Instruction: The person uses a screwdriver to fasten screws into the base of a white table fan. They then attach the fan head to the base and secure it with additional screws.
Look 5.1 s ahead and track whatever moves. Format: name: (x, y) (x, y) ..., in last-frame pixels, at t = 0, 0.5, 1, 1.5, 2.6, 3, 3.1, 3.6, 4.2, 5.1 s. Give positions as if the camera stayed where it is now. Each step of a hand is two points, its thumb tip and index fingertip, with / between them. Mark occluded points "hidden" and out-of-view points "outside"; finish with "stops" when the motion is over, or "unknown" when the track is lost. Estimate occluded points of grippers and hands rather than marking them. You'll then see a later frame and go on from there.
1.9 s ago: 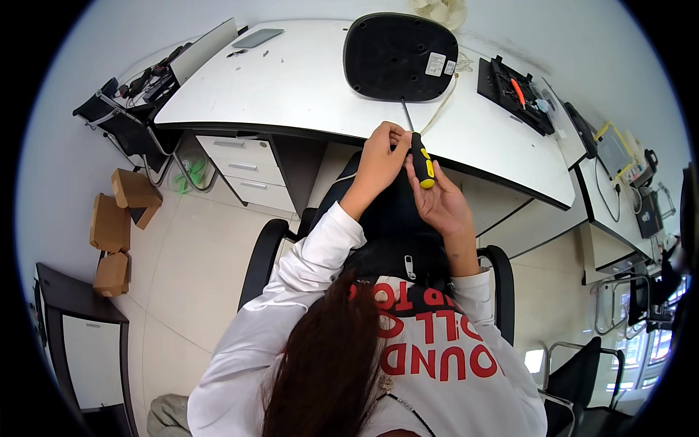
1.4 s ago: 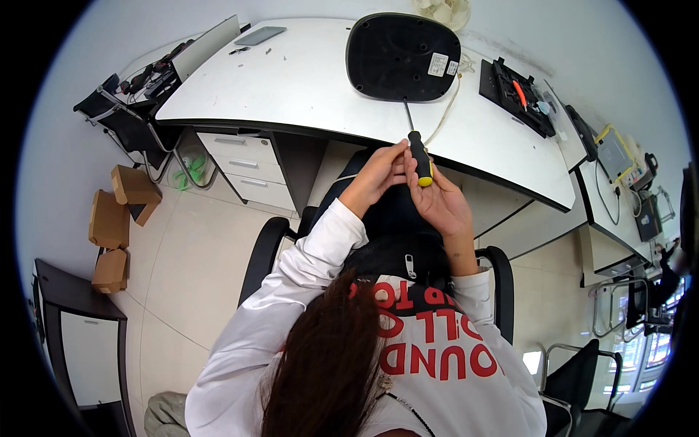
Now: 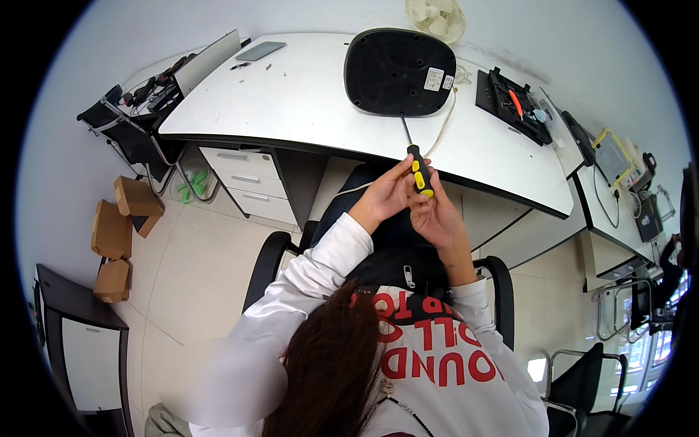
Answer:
black and yellow screwdriver: (415, 157) (419, 164) (395, 186) (386, 191) (386, 160) (385, 160) (384, 160) (383, 162) (393, 170) (396, 165)
small silver screw: (285, 74) (285, 74) (285, 74) (277, 77) (346, 76) (345, 74) (343, 75) (339, 85) (341, 110) (343, 102)
left hand: (408, 155)/(430, 163) (377, 149)/(390, 154) (273, 78)/(271, 73) (281, 81)/(277, 77) (340, 82)/(334, 81) (334, 80)/(333, 79) (335, 81)/(332, 82) (334, 92)/(330, 91) (335, 122)/(330, 113) (340, 116)/(327, 105)
right hand: (438, 173)/(414, 169) (441, 180)/(414, 181) (384, 240)/(372, 221) (385, 229)/(370, 213) (408, 187)/(409, 152) (407, 187)/(409, 152) (407, 188)/(408, 153) (407, 190)/(407, 155) (429, 196)/(421, 160) (430, 190)/(422, 154)

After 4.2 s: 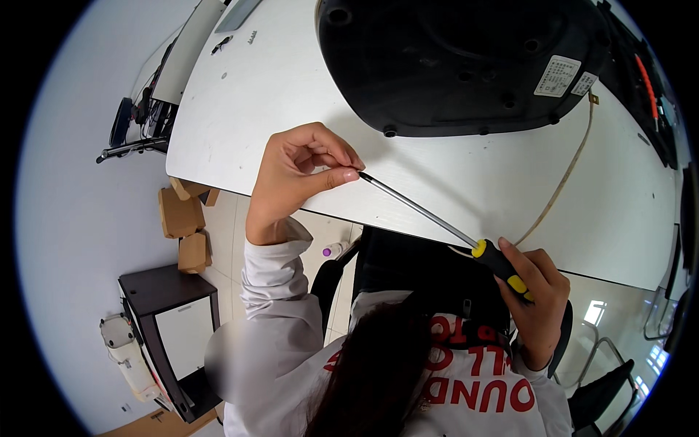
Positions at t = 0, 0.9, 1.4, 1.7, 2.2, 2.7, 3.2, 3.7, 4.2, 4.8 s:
black and yellow screwdriver: (461, 236) (466, 227) (461, 238) (475, 236) (529, 250) (518, 281) (513, 270) (515, 268) (484, 288) (488, 285)
small silver screw: (357, 172) (356, 161) (369, 166) (389, 145) (458, 132) (449, 187) (442, 185) (447, 188) hidden hidden
left hand: (356, 178)/(342, 163) (360, 171)/(333, 148) (372, 167)/(359, 134) (358, 130)/(349, 94) (426, 123)/(427, 93) (443, 111)/(424, 75) (435, 114)/(429, 76) (435, 122)/(430, 69) (438, 115)/(429, 66) (437, 116)/(427, 67)
right hand: (502, 282)/(503, 241) (506, 272)/(508, 228) (486, 291)/(499, 253) (494, 287)/(511, 259) (534, 300)/(557, 295) (527, 310)/(549, 314) (527, 300)/(550, 302) (528, 294)/(550, 293) (489, 313)/(514, 314) (495, 312)/(504, 307)

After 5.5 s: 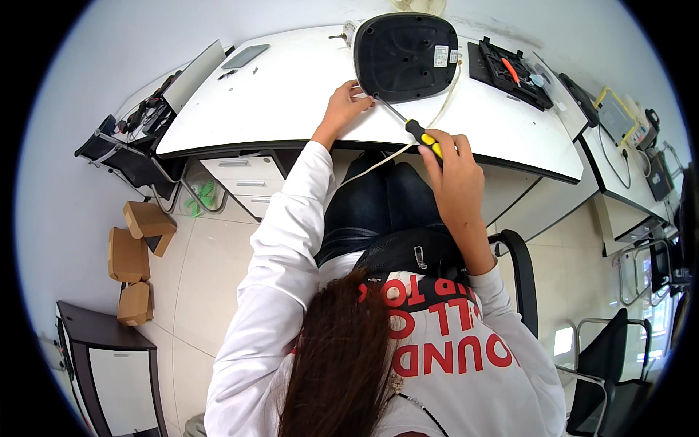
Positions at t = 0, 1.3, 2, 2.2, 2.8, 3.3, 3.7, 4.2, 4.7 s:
black and yellow screwdriver: (413, 127) (411, 134) (405, 134) (396, 135) (396, 133) stops
left hand: (371, 100)/(363, 83) (373, 99)/(362, 85) (371, 97)/(363, 83) (368, 98)/(358, 83) (389, 119)/(407, 125) (396, 119)/(410, 126) (402, 126)/(419, 131) (403, 125)/(424, 133) (395, 121)/(420, 130)
right hand: (430, 153)/(435, 137) (431, 156)/(442, 153) (440, 151)/(417, 164) (428, 156)/(393, 160) (430, 150)/(395, 152) (432, 152)/(409, 151) (434, 148)/(404, 150) (443, 146)/(407, 143) (439, 145)/(402, 148)

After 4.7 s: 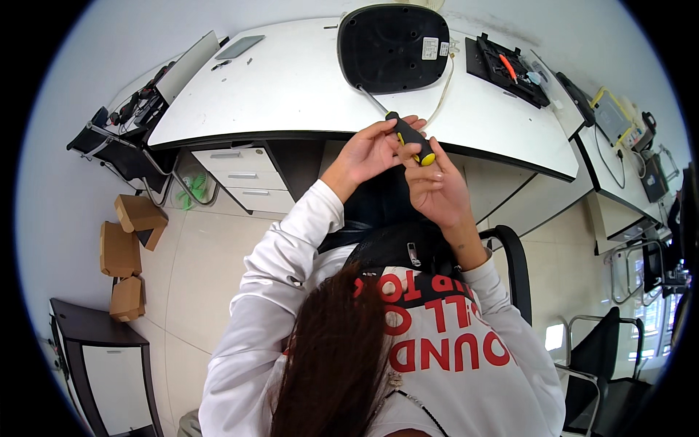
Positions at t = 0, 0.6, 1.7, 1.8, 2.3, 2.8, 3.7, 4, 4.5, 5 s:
black and yellow screwdriver: (395, 121) (389, 123) (387, 123) (388, 122) (387, 120) (386, 122) (432, 133) (470, 88) (475, 48) (469, 65)
left hand: (390, 112)/(415, 122) (382, 119)/(406, 123) (378, 121)/(401, 123) (380, 121)/(401, 124) (378, 117)/(398, 118) (378, 115)/(402, 117) (377, 104)/(386, 103) (337, 48)/(314, 46) (361, 66)/(328, 42) (342, 68)/(322, 60)
right hand: (435, 138)/(397, 140) (427, 140)/(396, 140) (424, 140)/(391, 142) (423, 141)/(390, 143) (429, 139)/(395, 137) (425, 143)/(394, 136) (446, 162)/(430, 165) (462, 112)/(448, 106) (462, 59)/(458, 53) (456, 78)/(443, 74)

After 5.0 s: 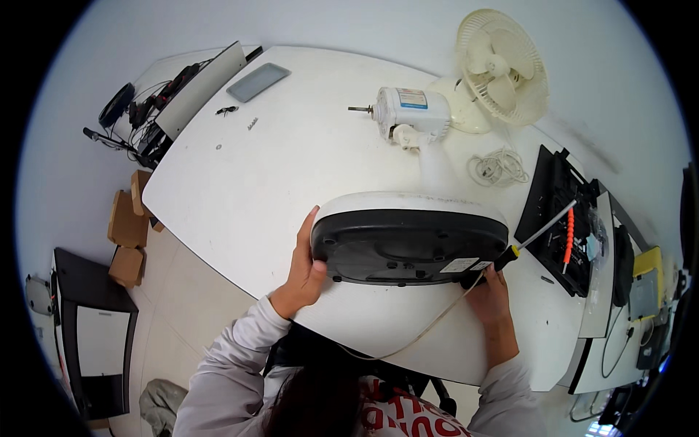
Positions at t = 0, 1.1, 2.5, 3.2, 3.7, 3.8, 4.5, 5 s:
black and yellow screwdriver: (518, 249) (529, 241) (495, 240) (514, 242) (512, 235) stops
white table fan body with black underside: (413, 213) (412, 218) (375, 212) (395, 208) (408, 208) (408, 209) (424, 185) (394, 154)
left hand: (322, 266)/(314, 209) (319, 223)/(342, 243) (283, 223)/(291, 210) (348, 158)/(364, 165) (418, 133)/(441, 137) (416, 133)/(438, 136) (401, 79)/(417, 70) (390, 72)/(377, 40)
right hand: (490, 263)/(480, 244) (518, 264)/(497, 243) (466, 260)/(454, 235) (479, 261)/(474, 234) (480, 264)/(472, 238) (479, 263)/(469, 238) (481, 259)/(474, 231) (483, 254)/(473, 220)

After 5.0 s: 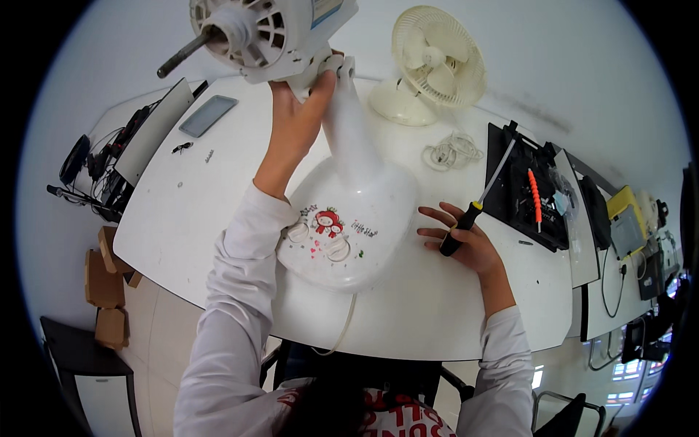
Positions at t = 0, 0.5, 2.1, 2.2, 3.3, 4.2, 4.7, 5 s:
black and yellow screwdriver: (478, 203) (480, 203) (486, 206) (485, 206) (398, 251) (391, 241) (389, 237) (386, 237)
white table fan body with black underside: (349, 153) (352, 175) (361, 171) stops
small silver screw: (210, 156) (210, 156) (207, 158) (207, 158) (319, 200) (314, 195) stops
left hand: (334, 75)/(318, 48) (376, 101)/(368, 81) (207, 162)/(203, 158) (207, 162)/(203, 159) (314, 200)/(315, 195) (310, 196)/(312, 191) stops
right hand: (456, 231)/(438, 203) (457, 231)/(439, 205) (465, 225)/(452, 205) (464, 225)/(452, 205) (420, 271)/(413, 245) (415, 260)/(408, 235) (412, 260)/(409, 231) (408, 261)/(407, 233)

